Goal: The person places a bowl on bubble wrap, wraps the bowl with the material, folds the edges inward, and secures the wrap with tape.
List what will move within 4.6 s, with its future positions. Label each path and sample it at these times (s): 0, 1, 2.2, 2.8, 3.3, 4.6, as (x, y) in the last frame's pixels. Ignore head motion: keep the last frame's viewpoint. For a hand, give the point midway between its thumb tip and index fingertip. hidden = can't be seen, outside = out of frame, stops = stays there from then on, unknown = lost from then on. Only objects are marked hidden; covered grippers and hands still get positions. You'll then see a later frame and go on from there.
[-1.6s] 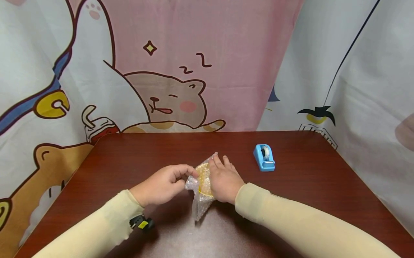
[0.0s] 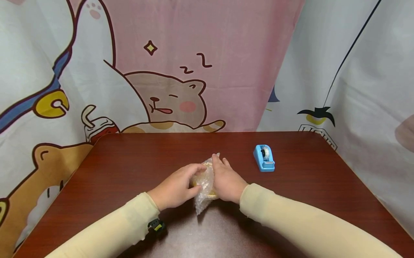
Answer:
bubble wrap around a yellow bowl: (206, 184) (209, 183) (212, 182) (213, 182) stops
left hand: (209, 178) (212, 178) (218, 179) stops
right hand: (220, 168) (220, 164) (219, 165) (222, 164) (235, 155) (262, 153)

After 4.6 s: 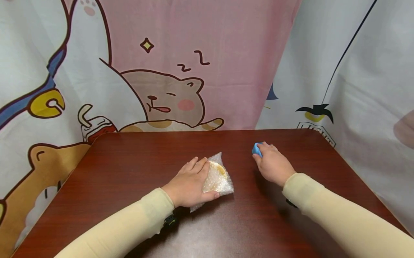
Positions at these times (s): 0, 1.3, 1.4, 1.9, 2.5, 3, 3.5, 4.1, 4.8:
right hand: (261, 151) (271, 160) (272, 162) (273, 161) (273, 160) (274, 158) stops

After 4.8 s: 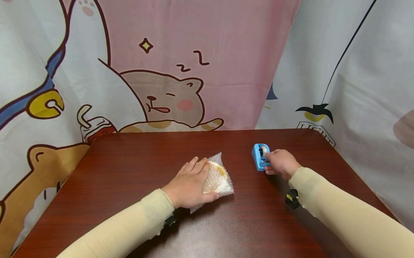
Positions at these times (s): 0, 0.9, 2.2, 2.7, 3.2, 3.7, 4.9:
right hand: (272, 156) (273, 158) (271, 161) (270, 162) (271, 163) (272, 166) (270, 170)

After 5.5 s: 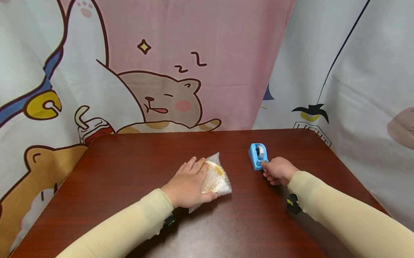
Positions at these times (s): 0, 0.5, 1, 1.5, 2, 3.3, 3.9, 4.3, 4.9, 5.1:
piece of clear tape: (261, 163) (261, 163) (261, 162) (261, 162) (261, 162) (263, 164) (260, 165) (256, 166) (247, 165) (244, 164)
right hand: (268, 171) (269, 171) (269, 171) (269, 171) (270, 171) (270, 172) (265, 174) (262, 172) (254, 171) (252, 171)

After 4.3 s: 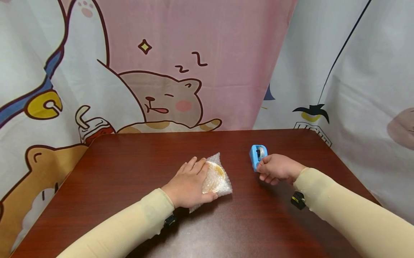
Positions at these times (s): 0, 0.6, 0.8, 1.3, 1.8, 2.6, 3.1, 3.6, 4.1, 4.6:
piece of clear tape: (257, 166) (247, 165) (245, 164) (238, 166) (231, 167) (222, 169) (218, 169) (216, 170) stops
right hand: (263, 172) (254, 171) (252, 171) (246, 172) (240, 172) (231, 174) (227, 175) (226, 175) stops

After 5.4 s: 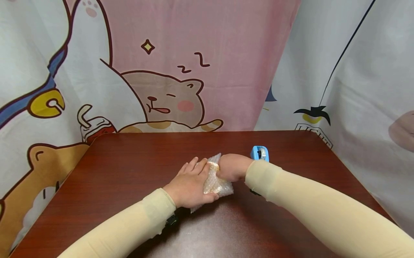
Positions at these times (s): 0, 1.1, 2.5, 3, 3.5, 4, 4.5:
right hand: (226, 176) (228, 178) (228, 174) (228, 166) stops

